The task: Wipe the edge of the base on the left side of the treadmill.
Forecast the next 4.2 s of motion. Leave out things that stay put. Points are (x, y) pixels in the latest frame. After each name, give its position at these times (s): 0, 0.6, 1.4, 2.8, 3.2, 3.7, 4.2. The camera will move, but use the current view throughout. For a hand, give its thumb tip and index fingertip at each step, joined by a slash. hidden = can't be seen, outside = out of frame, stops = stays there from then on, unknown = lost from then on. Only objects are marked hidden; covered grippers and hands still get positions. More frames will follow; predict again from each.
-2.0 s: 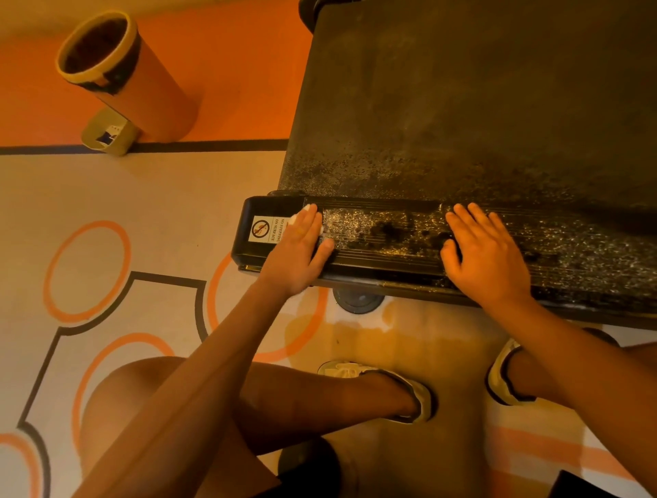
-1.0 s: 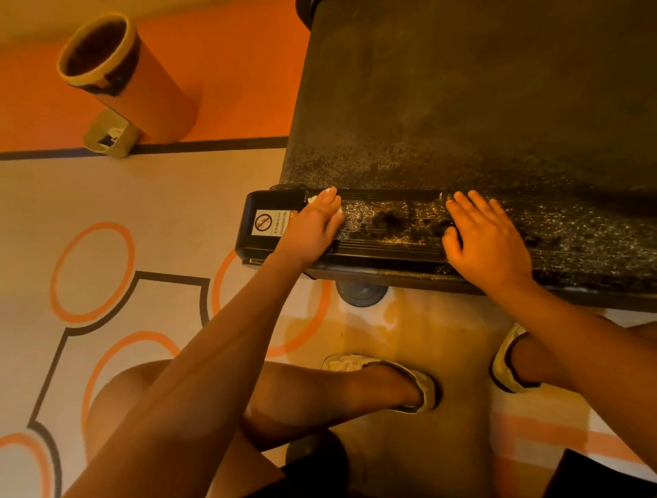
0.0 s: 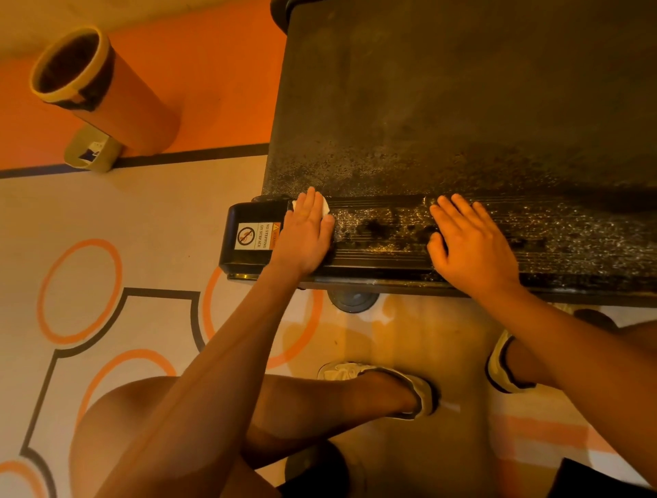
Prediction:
small folded white wipe: (312, 208) (306, 236) (311, 216) (310, 246) (314, 233) (312, 249) (319, 211)
left hand: (328, 215)/(316, 192) (304, 258)/(317, 228) (337, 243)/(321, 206) (336, 275)/(319, 236) (340, 254)/(324, 219) (336, 273)/(323, 236) (345, 231)/(330, 198)

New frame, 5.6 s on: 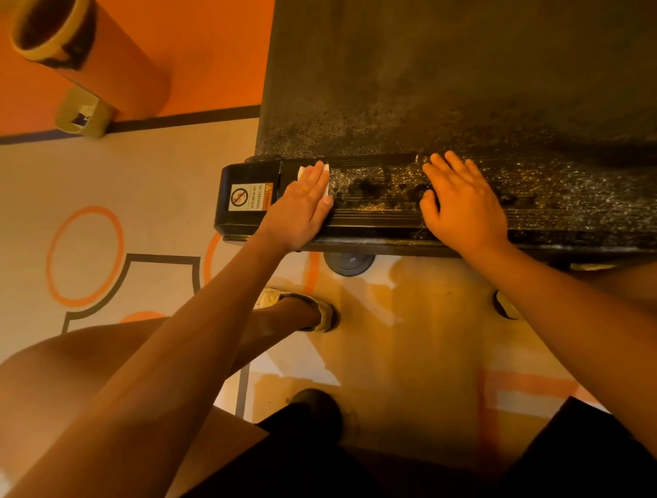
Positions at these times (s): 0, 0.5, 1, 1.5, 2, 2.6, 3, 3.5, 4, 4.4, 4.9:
small folded white wipe: (314, 180) (315, 172) (317, 172) (315, 195) (317, 204) (321, 204) (327, 187) (331, 177) (333, 177) (329, 211) (337, 203)
left hand: (328, 197)/(323, 169) (335, 190)/(326, 162) (342, 192)/(327, 160) (340, 220)/(326, 182) (330, 220)/(329, 192) (333, 215)/(332, 189) (341, 202)/(337, 176) (348, 190)/(343, 166) (348, 189)/(344, 163) (345, 229)/(341, 199) (355, 219)/(349, 189)

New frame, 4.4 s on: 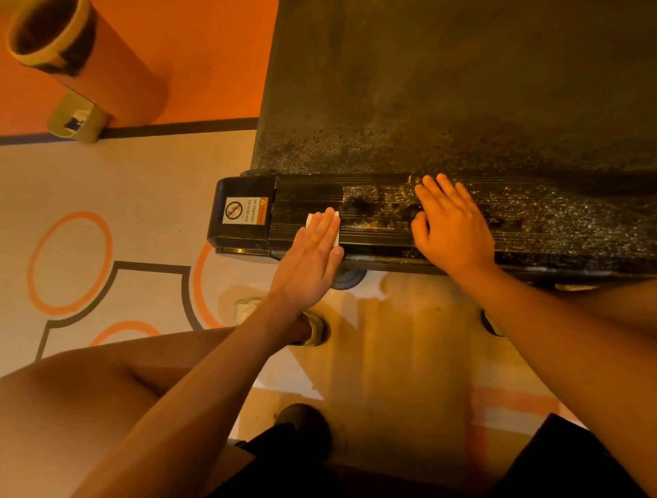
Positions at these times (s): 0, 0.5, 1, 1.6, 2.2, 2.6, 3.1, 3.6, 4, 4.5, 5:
small folded white wipe: (323, 228) (331, 219) (339, 200) (340, 205) (342, 203) (343, 200) (344, 212) (346, 221) (349, 204) (355, 198) (360, 194)
left hand: (338, 246)/(335, 216) (349, 237)/(343, 206) (357, 215)/(350, 187) (356, 221)/(351, 192) (361, 223)/(354, 192) (360, 218)/(354, 187) (362, 233)/(355, 199) (364, 241)/(357, 207) (367, 226)/(361, 194) (372, 215)/(366, 186) (375, 212)/(371, 184)

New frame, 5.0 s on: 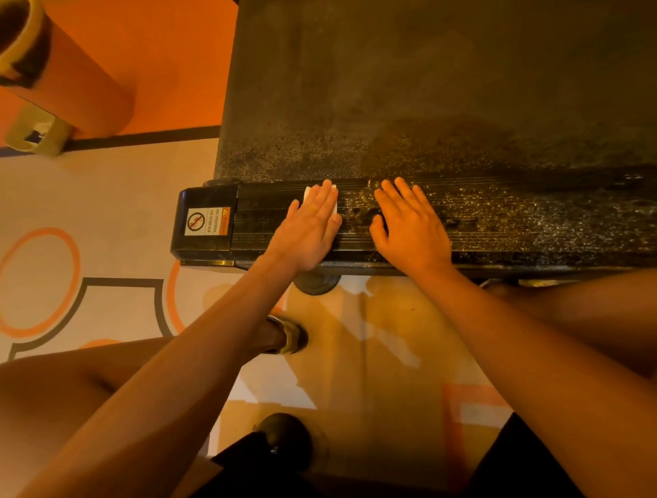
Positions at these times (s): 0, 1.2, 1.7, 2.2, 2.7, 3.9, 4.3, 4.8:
small folded white wipe: (320, 200) (326, 219) (327, 220) (373, 245) (397, 245) (431, 247) (530, 248) (323, 216)
left hand: (336, 218)/(331, 189) (311, 206)/(305, 182) (277, 214)/(265, 192) stops
right hand: (378, 216)/(384, 189) (375, 218)/(381, 189) (305, 263)/(315, 212) (340, 285)/(361, 237) (364, 285)/(387, 236) (395, 285)/(424, 239) (485, 271)/(525, 234) (310, 244)/(315, 210)

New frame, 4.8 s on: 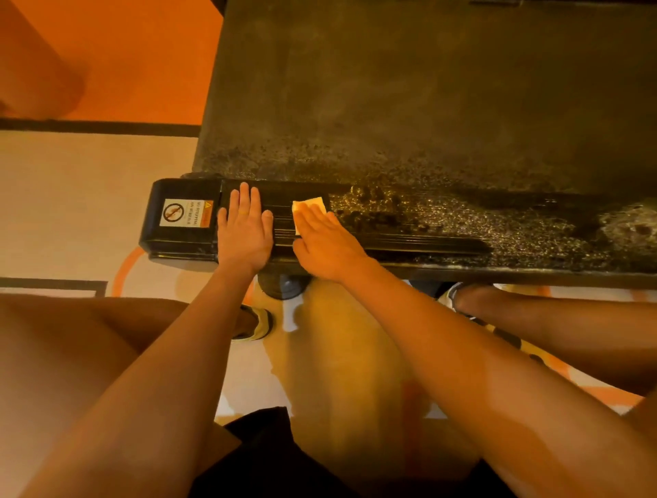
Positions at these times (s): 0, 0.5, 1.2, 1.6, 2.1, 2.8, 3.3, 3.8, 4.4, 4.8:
small folded white wipe: (310, 215) (355, 188) (417, 189) (413, 186) (423, 188) (315, 202) (319, 215) (322, 224) (322, 221) (328, 227)
left hand: (265, 211)/(251, 188) (266, 210)/(252, 188) (266, 211)/(252, 189) (271, 212)/(258, 190) (272, 213)/(259, 190) (271, 214)/(259, 191) (319, 224)/(310, 195) (340, 248)/(326, 217) (340, 247)/(328, 215) (345, 252)/(334, 221)
right hand: (297, 240)/(301, 209) (341, 199)/(343, 176) (398, 206)/(409, 181) (390, 203)/(403, 175) (398, 203)/(416, 178) (292, 226)/(307, 195) (394, 218)/(401, 190) (427, 223)/(436, 199) stops

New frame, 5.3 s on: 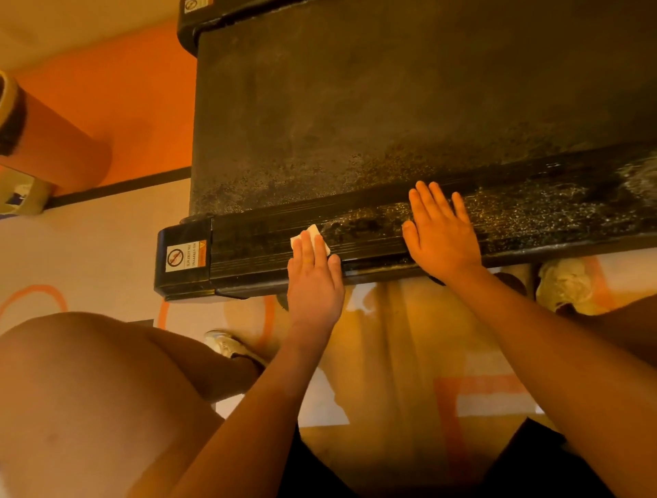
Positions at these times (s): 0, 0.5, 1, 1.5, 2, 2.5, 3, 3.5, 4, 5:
small folded white wipe: (310, 242) (308, 240) (309, 239) (313, 219) (321, 227) (325, 238) (329, 241) (331, 241) (344, 237) (357, 214)
left hand: (330, 257)/(313, 235) (321, 241)/(311, 225) (320, 257)/(312, 224) (318, 231)/(317, 204) (322, 242)/(324, 208) (329, 255)/(329, 220) (333, 257)/(331, 220) (334, 260)/(335, 220) (341, 257)/(347, 218) (353, 237)/(363, 197)
right hand: (409, 220)/(417, 190) (406, 220)/(413, 188) (446, 218)/(448, 186) stops

